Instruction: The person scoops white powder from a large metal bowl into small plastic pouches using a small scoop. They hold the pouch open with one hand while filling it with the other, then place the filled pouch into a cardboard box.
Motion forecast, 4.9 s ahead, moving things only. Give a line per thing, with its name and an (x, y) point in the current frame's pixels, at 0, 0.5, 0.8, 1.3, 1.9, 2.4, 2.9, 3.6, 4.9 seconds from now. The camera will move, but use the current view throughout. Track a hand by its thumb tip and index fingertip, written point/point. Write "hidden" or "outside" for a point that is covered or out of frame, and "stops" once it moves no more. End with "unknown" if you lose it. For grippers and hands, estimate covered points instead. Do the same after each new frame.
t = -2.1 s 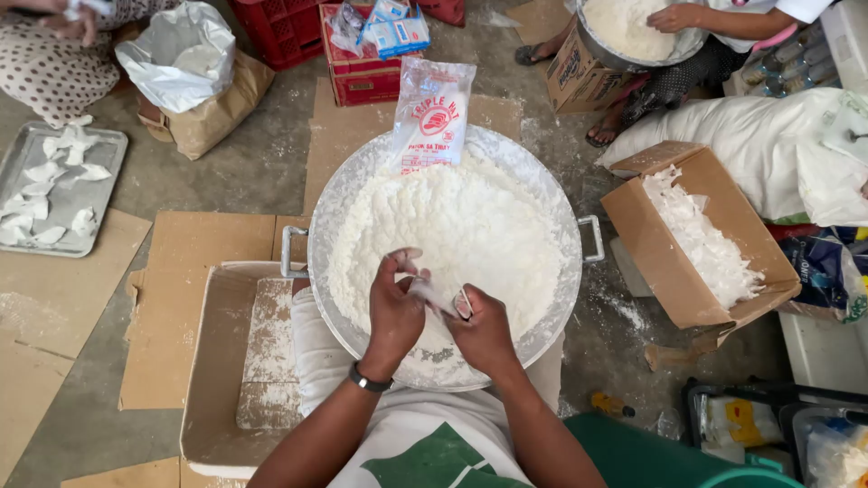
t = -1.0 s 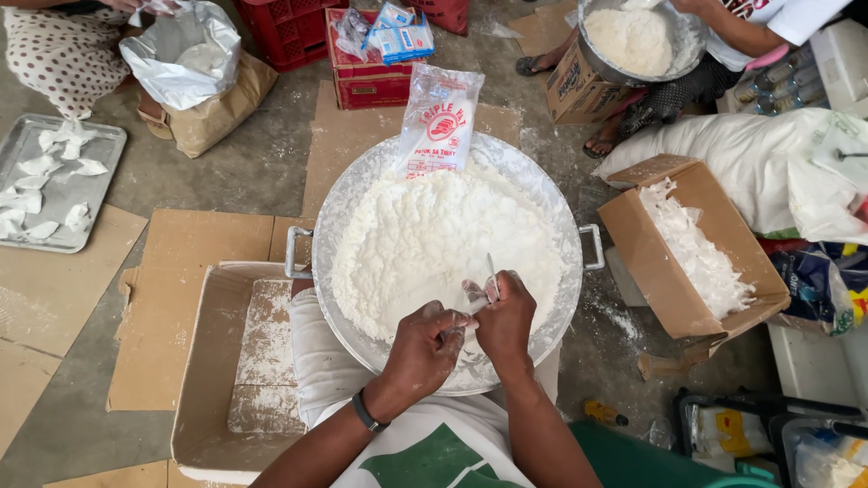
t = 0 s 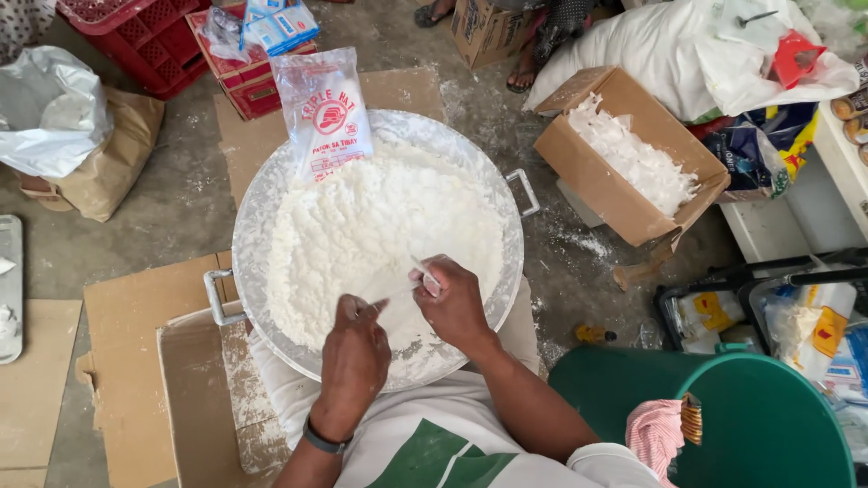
small clear plastic pouch: (400, 305) (392, 294) (381, 300) (375, 303) (377, 302) (371, 297) (376, 302) (379, 301) (376, 308)
small white plastic scoop: (425, 271) (422, 271) (413, 278) (412, 278) (411, 283) (401, 285) (404, 287) (405, 285) (411, 278)
left hand: (373, 327)/(383, 297) (375, 319)/(380, 297) (366, 326)/(371, 305) (363, 332)/(368, 312) (361, 334)/(364, 308) (365, 335)/(368, 308) (363, 332)/(366, 310) (365, 333)/(368, 307) (194, 142)/(123, 105)
right hand: (419, 288)/(411, 279) (407, 284)/(418, 285) (397, 297)/(411, 297) (392, 303)/(408, 299) (390, 307)/(406, 302) (386, 316)/(391, 298) (393, 313)/(396, 301) (387, 312)/(399, 304) (395, 297)/(421, 302)

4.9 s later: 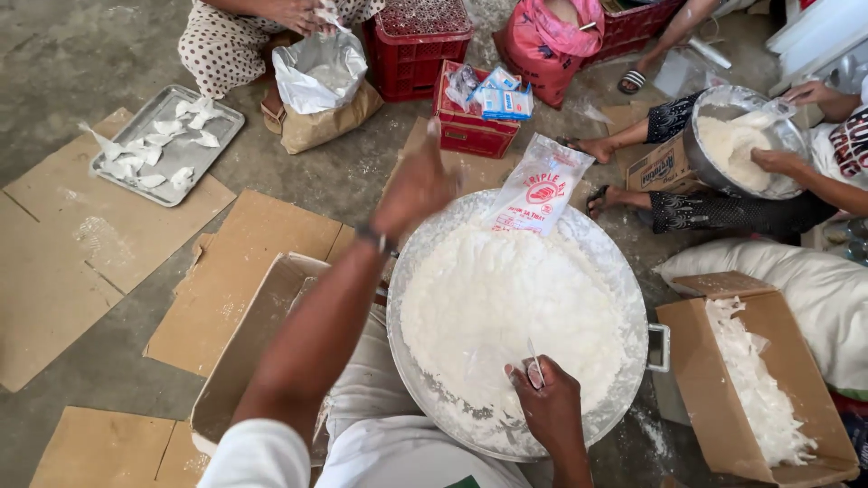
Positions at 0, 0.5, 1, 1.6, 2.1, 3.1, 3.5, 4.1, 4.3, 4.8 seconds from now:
small clear plastic pouch: (488, 366) (500, 375) (493, 377) (491, 380) (501, 389) (491, 386) stops
small white plastic scoop: (534, 362) (551, 368) (540, 377) (548, 371) (542, 374) (530, 373) (527, 373) (536, 372) (541, 371) (537, 363)
left hand: (464, 167)/(435, 118) (514, 316)/(502, 298) (479, 375)/(484, 376) (475, 367)/(470, 373) (493, 398)/(492, 388) (463, 393)/(479, 373) (461, 390)/(477, 371) (460, 391)/(476, 373) (459, 391)/(476, 373) (460, 391)/(469, 384)
right hand: (510, 368)/(532, 389) (522, 372)/(548, 397) (506, 383)/(522, 393) (512, 385)/(519, 380) (518, 391)/(521, 382) (501, 386)/(516, 389) (497, 387)/(523, 404) (510, 373)/(546, 403) (521, 376)/(550, 405) (544, 377)/(530, 371)

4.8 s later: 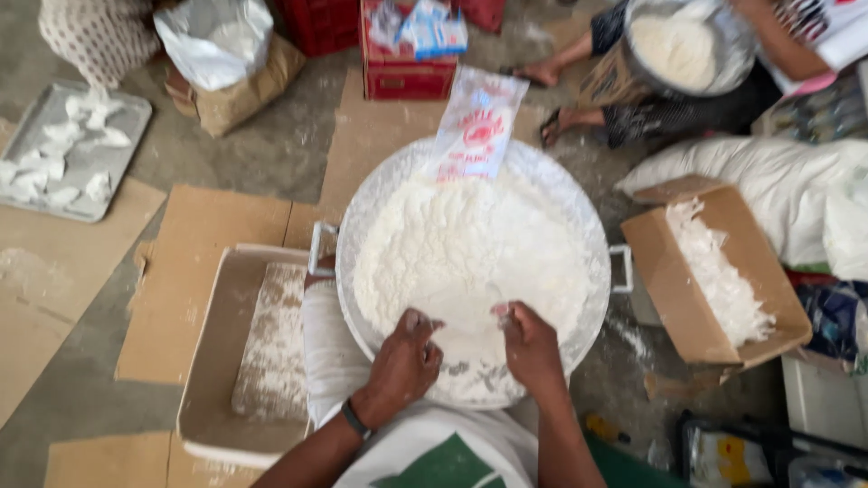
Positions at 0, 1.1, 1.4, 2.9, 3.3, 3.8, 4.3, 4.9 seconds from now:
small clear plastic pouch: (452, 335) (441, 325) (442, 324) (440, 325) (440, 324) (439, 321) stops
small white plastic scoop: (499, 302) (505, 295) (501, 297) (498, 294) (497, 295) (495, 298) (462, 263) (459, 307)
left hand: (428, 345)/(436, 336) (422, 337)/(432, 317) (423, 336)/(432, 316) (419, 337)/(430, 316) (419, 339)/(429, 317) (420, 338)/(430, 317) (419, 334)/(427, 312) (418, 333)/(424, 311)
right hand: (507, 315)/(494, 311) (523, 304)/(521, 298) (513, 312)/(512, 308) (514, 312)/(511, 311) (513, 313)/(511, 312) (510, 316)/(508, 317) (477, 279)/(472, 277) (481, 326)/(475, 321)

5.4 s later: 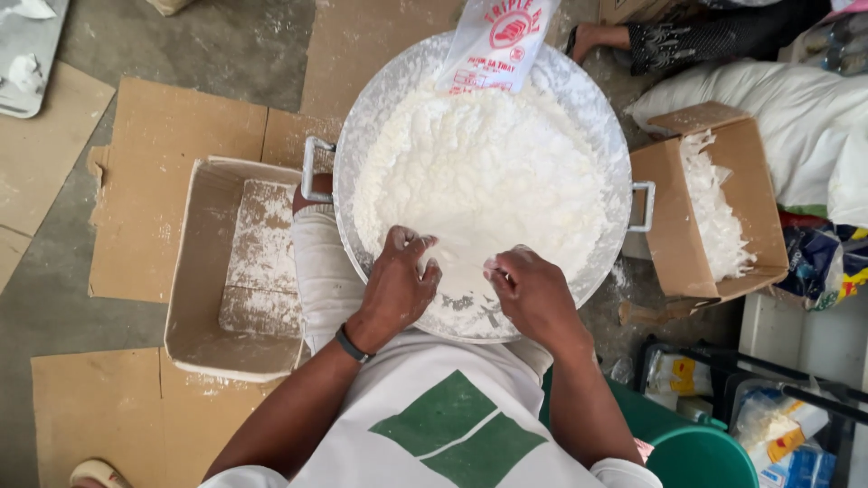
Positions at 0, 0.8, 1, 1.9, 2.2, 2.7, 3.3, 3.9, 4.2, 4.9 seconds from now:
small white plastic scoop: (471, 264) (487, 212) (459, 197) (495, 220) (463, 215) (495, 233) (496, 236) (469, 199) (450, 183) (488, 222)
right hand: (490, 276)/(494, 274) (496, 221)/(490, 217) (473, 210)/(466, 204) (509, 233)/(507, 231) (484, 237)/(480, 230) (515, 249)/(511, 241) (512, 250)/(507, 249) (485, 212)/(476, 208) (474, 211)/(468, 208) (511, 251)/(508, 247)

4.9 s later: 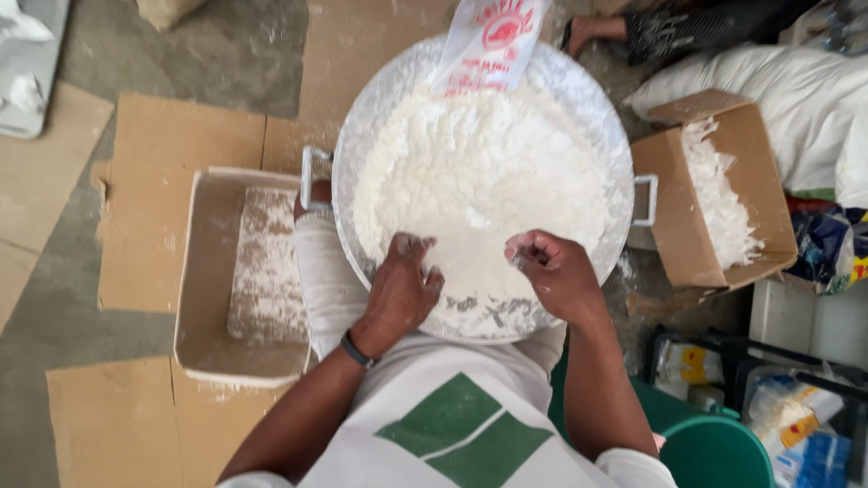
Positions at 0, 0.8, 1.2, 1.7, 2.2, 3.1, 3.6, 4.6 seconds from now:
small white plastic scoop: (488, 226) (470, 229) (465, 236) (489, 241) (467, 232) (487, 273) (500, 246) (482, 247)
right hand: (513, 255)/(509, 251) (482, 237)/(478, 229) (488, 242)/(483, 233) (507, 256)/(507, 256) (491, 256)/(489, 251) (510, 288)/(504, 285) (514, 264)/(508, 258) (512, 277)/(505, 268)

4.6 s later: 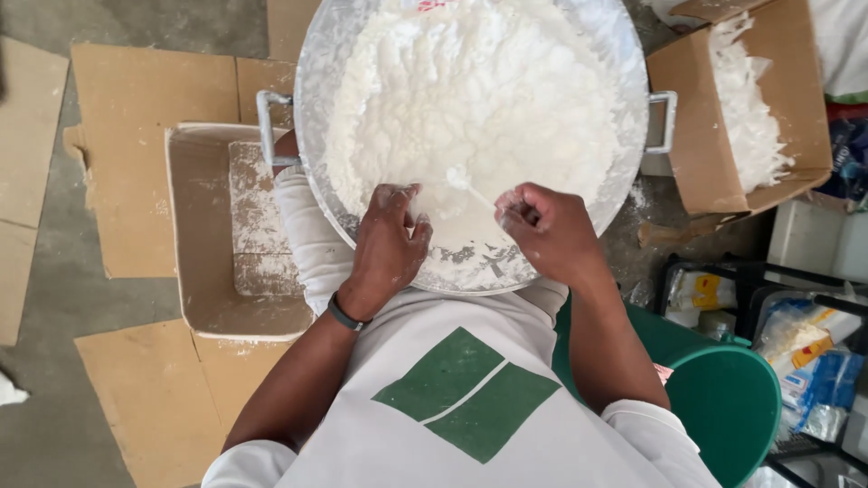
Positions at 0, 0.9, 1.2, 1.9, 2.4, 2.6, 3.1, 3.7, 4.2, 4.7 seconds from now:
small clear plastic pouch: (423, 203) (423, 203) (424, 199) (435, 193) (429, 190) (428, 186) (424, 191) (425, 197) stops
small white plastic scoop: (472, 190) (447, 176) (485, 196) (472, 173) (429, 109) (437, 107) (474, 174) (419, 131) (469, 172) (415, 146)
right hand: (506, 222)/(498, 212) (472, 185)/(466, 179) (508, 206)/(505, 205) (487, 188)/(482, 182) (444, 120)/(439, 113) (469, 139)/(460, 135) (493, 181)/(492, 178) (455, 156)/(451, 155) (488, 179)/(484, 173) (448, 167)/(444, 164)

